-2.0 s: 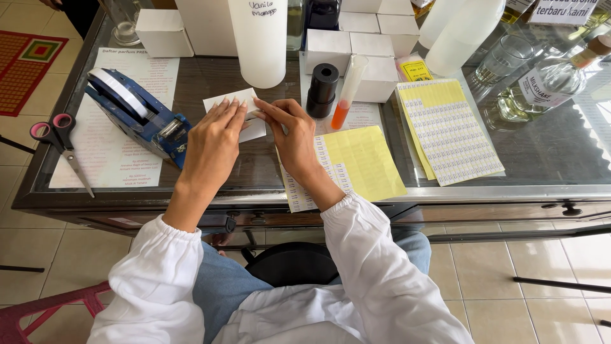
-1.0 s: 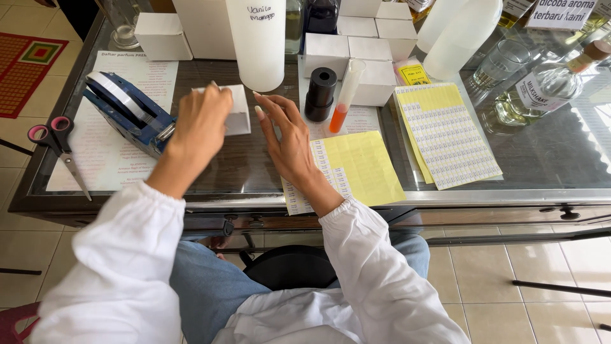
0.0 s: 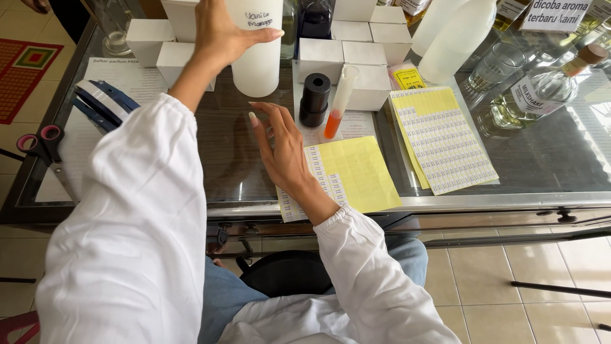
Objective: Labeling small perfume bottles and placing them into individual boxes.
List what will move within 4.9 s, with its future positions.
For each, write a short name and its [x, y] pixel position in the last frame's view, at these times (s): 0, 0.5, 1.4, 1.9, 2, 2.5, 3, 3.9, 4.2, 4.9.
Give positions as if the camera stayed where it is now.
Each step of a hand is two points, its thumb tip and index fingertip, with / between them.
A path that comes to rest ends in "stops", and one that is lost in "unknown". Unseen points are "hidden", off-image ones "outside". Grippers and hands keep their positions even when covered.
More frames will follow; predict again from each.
large white bottle with handwritten label: [256, 40] [245, 80] [598, 146] [609, 122] [610, 123] [604, 114] [573, 129] stops
left hand: [278, 34]/outside [270, 98]/[215, 19] [294, 192]/[297, 167] [290, 189]/[295, 168] [290, 189]/[297, 167] [289, 188]/[294, 166] [284, 186]/[293, 170] [287, 188]/[294, 170] [299, 198]/[295, 171] [315, 125]/[307, 93]
right hand: [254, 119]/[251, 105] [238, 155]/[291, 84] [572, 192]/outside [533, 142]/outside [534, 141]/outside [529, 134]/outside [439, 116]/[469, 97] [337, 126]/[350, 102] [337, 125]/[349, 102] [335, 127]/[346, 107]

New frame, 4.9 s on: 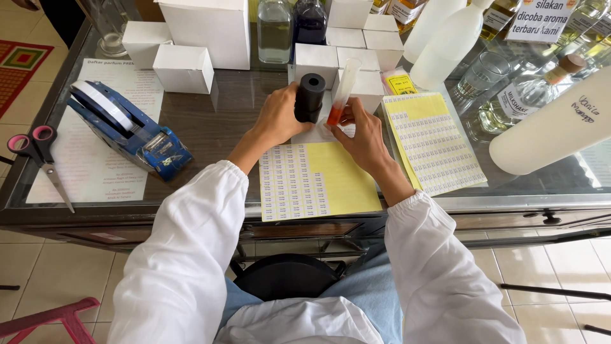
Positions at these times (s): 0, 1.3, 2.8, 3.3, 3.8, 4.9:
clear tube with orange bottom: [342, 93] [321, 76] [318, 72] stops
black cylindrical tool: [309, 97] [290, 88] [283, 80] stops
small white cardboard box: [364, 89] [364, 89] [365, 95] [402, 81] [242, 116] [227, 119]
left hand: [311, 126]/[304, 94] [299, 120]/[279, 66] [311, 188]/[292, 152] [208, 155]/[116, 155] [174, 158]/[78, 154] [255, 139]/[174, 99]
right hand: [330, 127]/[341, 108] [315, 108]/[336, 75] [354, 106]/[375, 74] [382, 91]/[428, 62] [239, 142]/[243, 88] [235, 124]/[227, 106]

